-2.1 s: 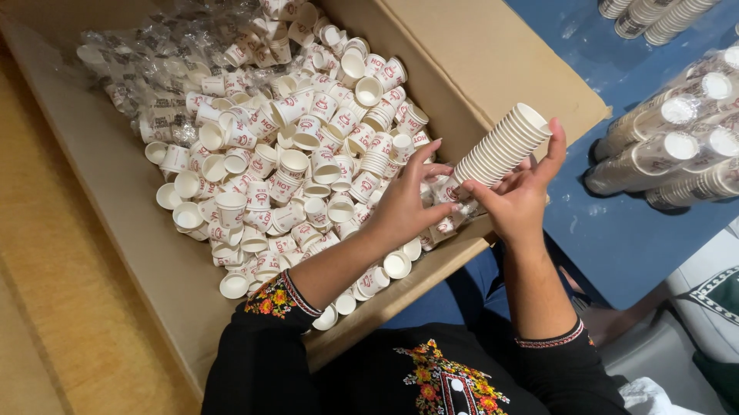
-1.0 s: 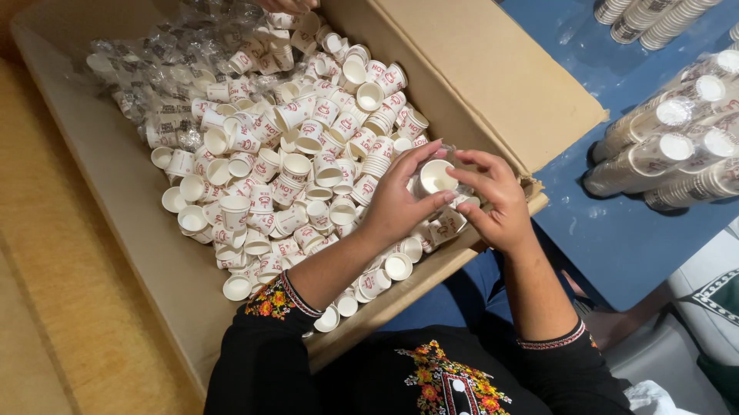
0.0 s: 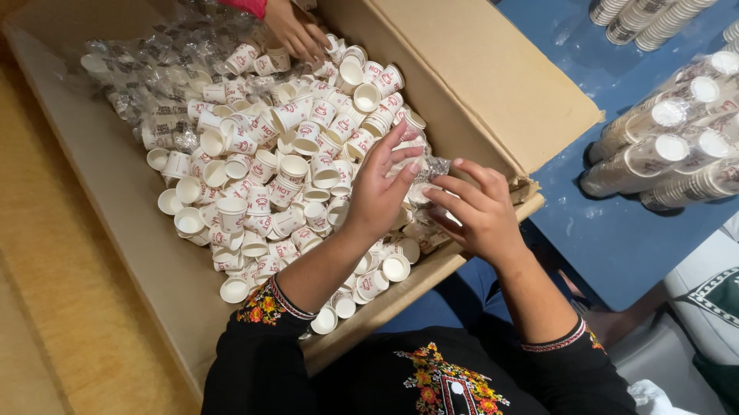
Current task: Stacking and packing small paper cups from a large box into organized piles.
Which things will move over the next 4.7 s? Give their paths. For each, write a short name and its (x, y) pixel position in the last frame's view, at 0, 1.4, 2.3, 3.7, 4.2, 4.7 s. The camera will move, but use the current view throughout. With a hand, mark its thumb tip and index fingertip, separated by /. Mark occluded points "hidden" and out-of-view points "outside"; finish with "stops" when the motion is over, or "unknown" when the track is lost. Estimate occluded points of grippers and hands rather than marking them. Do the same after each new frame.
tall stack of white paper cups: (424, 196) (408, 233) (448, 217) (664, 75) (668, 74) (630, 68)
clear printed plastic sleeve: (425, 187) (409, 227) (448, 215) (664, 75) (668, 74) (630, 68)
left hand: (416, 167)/(403, 122) (420, 169)/(420, 176) (451, 230)/(459, 195) (635, 109)/(659, 57) (599, 112)/(644, 56) (622, 101)/(626, 40)
right hand: (430, 213)/(429, 191) (426, 198)/(430, 160) (470, 166)/(466, 155) (624, 237)/(641, 225) (624, 242)/(638, 230) (621, 243)/(634, 232)

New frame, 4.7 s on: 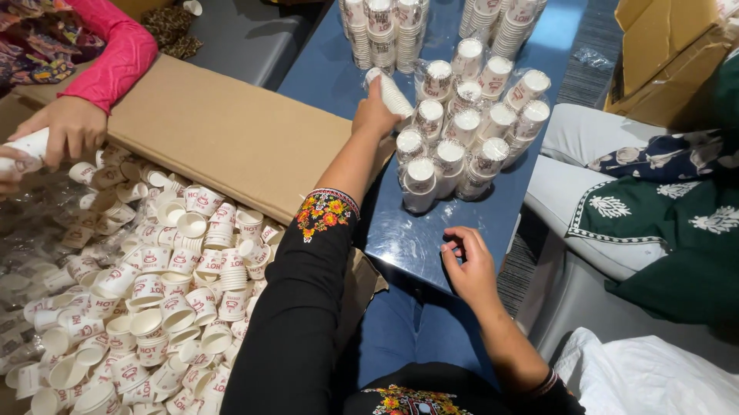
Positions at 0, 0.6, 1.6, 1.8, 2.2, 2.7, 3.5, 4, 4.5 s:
tall stack of white paper cups: (390, 95) (370, 95) hidden hidden hidden hidden hidden hidden hidden
clear printed plastic sleeve: (390, 95) (370, 95) hidden hidden hidden hidden hidden hidden hidden
stack of nested red-printed paper cups: hidden hidden hidden hidden hidden (263, 320) (255, 288) (255, 305) (260, 289)
small white paper cup: hidden hidden hidden hidden (227, 345) (247, 328) hidden hidden hidden
small white paper cup: hidden hidden hidden hidden hidden hidden (266, 294) (219, 307) hidden
left hand: (403, 119)/(376, 76) (382, 103)/(343, 91) (396, 136)/(398, 128) (374, 180)/(366, 150) (231, 354)/(222, 337) (247, 322)/(239, 317) (267, 316)/(265, 303) (204, 312)/(182, 297) (267, 297)/(253, 285)
right hand: (444, 246)/(447, 232) (443, 247)/(447, 232) (452, 254)/(454, 241) (455, 255)/(457, 246) (402, 263)/(403, 256) (259, 333)/(249, 302) (251, 304)/(248, 274) (264, 326)/(236, 274) (255, 307)/(255, 276)

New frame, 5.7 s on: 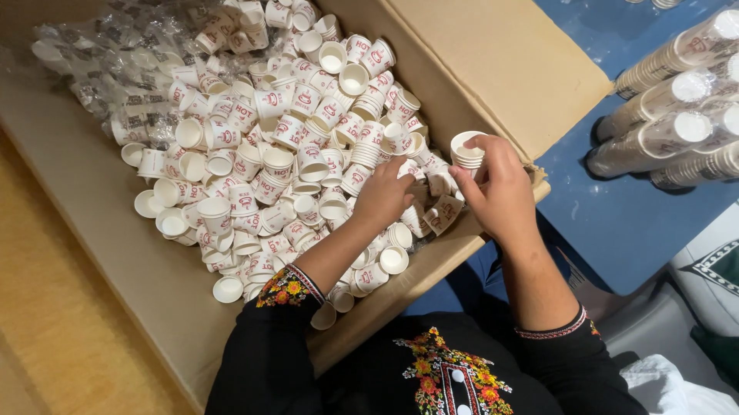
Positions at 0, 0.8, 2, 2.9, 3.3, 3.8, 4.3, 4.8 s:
stack of nested red-printed paper cups: (468, 156) (432, 188) (457, 166) (459, 164) (459, 166) (461, 163) (467, 167) (445, 178)
small white paper cup: (409, 173) (424, 178) hidden hidden hidden hidden hidden hidden
small white paper cup: hidden hidden hidden hidden hidden hidden (377, 144) (432, 159)
left hand: (411, 199)/(414, 181) (423, 172)/(423, 165) (401, 205)/(396, 205) (371, 171)/(368, 162) (374, 176)/(384, 149) (390, 160)/(390, 129) (392, 154)/(377, 126) (421, 167)/(429, 135)
right hand: (452, 169)/(471, 144) (433, 212)/(424, 160) (443, 185)/(462, 141) (444, 182)/(464, 140) (445, 183)/(463, 143) (446, 179)/(465, 138) (451, 184)/(468, 143) (437, 205)/(460, 135)

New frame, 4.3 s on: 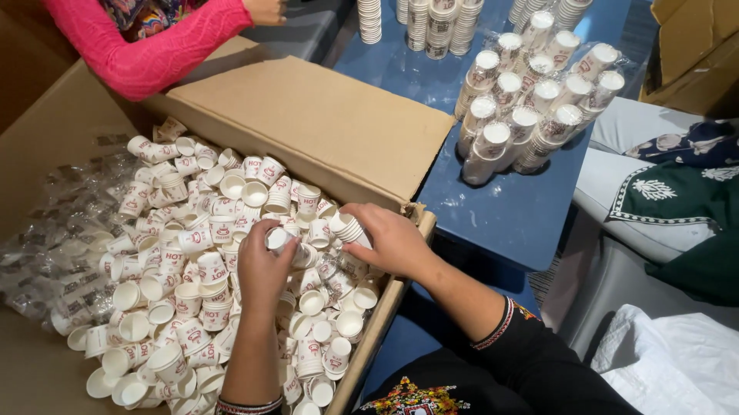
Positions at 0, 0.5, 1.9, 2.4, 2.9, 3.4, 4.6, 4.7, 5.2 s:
stack of nested red-printed paper cups: (351, 231) (342, 245) (344, 240) (346, 238) (342, 247) (342, 241) (347, 238) (342, 235) (344, 230)
small white paper cup: (281, 239) (326, 234) hidden hidden hidden hidden hidden hidden hidden
small white paper cup: hidden hidden hidden (289, 230) (313, 232) (333, 233) hidden hidden hidden
left hand: (298, 241)/(274, 224) (320, 244)/(314, 216) (323, 250)/(309, 240) (302, 241)/(286, 216) (321, 244)/(302, 229) (335, 250)/(328, 226) (335, 235)/(291, 198) (334, 241)/(327, 213) (305, 263)/(287, 249)
right hand: (345, 249)/(343, 211) (345, 270)/(333, 209) (346, 262)/(337, 219) (345, 262)/(339, 218) (349, 274)/(333, 207) (347, 266)/(333, 224) (345, 266)/(348, 190) (344, 264)/(349, 190) (344, 256)/(339, 205)

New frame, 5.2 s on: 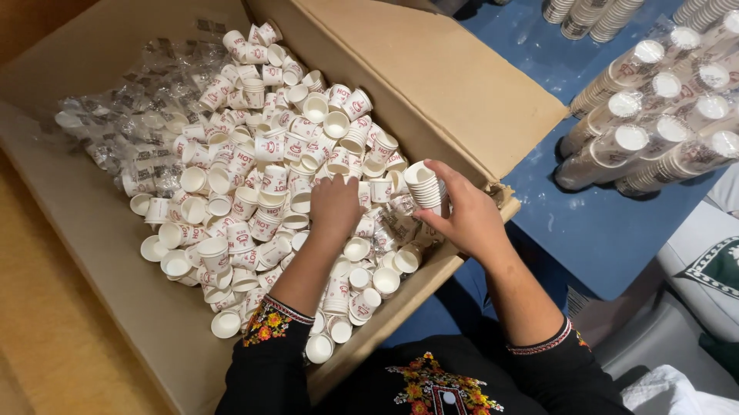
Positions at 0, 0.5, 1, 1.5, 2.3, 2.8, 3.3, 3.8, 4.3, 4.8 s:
stack of nested red-printed paper cups: (425, 189) (417, 201) (418, 194) (416, 195) (411, 198) (416, 191) (435, 175) (428, 179) (409, 195) (417, 181)
short stack of paper cups: hidden hidden hidden hidden (388, 155) (405, 170) (433, 157) hidden hidden hidden
small white paper cup: hidden hidden hidden hidden hidden hidden hidden (385, 167) (397, 173) (407, 157)
left hand: (364, 209)/(352, 190) (408, 201)/(409, 190) (370, 167)/(369, 163) (396, 178)/(401, 168) (381, 165)/(365, 152) (393, 179)/(400, 168) (386, 164)/(381, 159) (380, 168)/(377, 160) (401, 183)/(408, 164) (345, 204)/(340, 189)
right hand: (416, 215)/(430, 162) (413, 231)/(414, 167) (419, 222)/(417, 160) (417, 226)/(417, 168) (417, 233)/(416, 165) (416, 227)/(427, 155) (421, 207)/(448, 146) (420, 214)/(438, 147) (417, 231)/(416, 163) (417, 221)/(430, 160)

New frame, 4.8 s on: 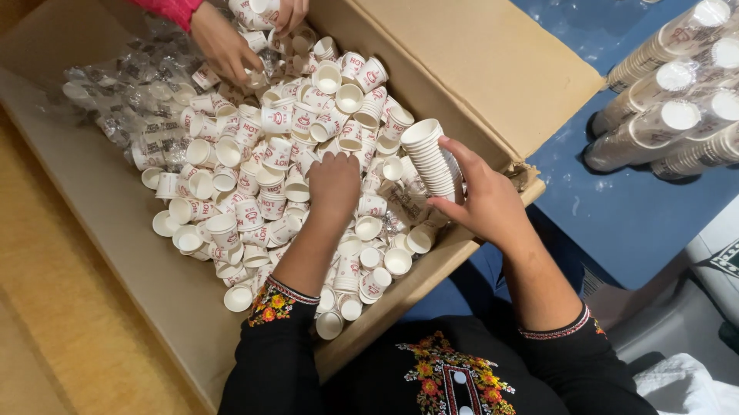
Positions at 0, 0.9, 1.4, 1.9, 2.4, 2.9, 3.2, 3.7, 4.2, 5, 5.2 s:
stack of nested red-printed paper cups: (432, 161) (423, 176) (439, 164) (491, 133) (487, 135) (467, 147) (419, 184) (464, 167) (483, 159) stops
small white paper cup: hidden (372, 136) (431, 142) (506, 105) (498, 106) (467, 115) hidden hidden hidden hidden hidden
small white paper cup: hidden hidden hidden hidden hidden (396, 120) (395, 153) (468, 148) (500, 133) stops
left hand: (355, 185)/(351, 169) (357, 137)/(359, 137) (415, 174)/(417, 138) (428, 182)/(435, 176) (400, 134)/(400, 97) (401, 129)/(392, 120) (402, 163)/(399, 157) (431, 170)/(431, 144) (446, 224)/(452, 214) (447, 205)/(445, 190) (442, 202)/(432, 172)
right hand: (431, 204)/(446, 139) (428, 218)/(428, 159) (432, 204)/(462, 131) (455, 172)/(540, 110) (451, 174)/(532, 109) (443, 189)/(500, 114) (431, 227)/(441, 147) (441, 197)/(489, 129) (452, 184)/(527, 117) stops

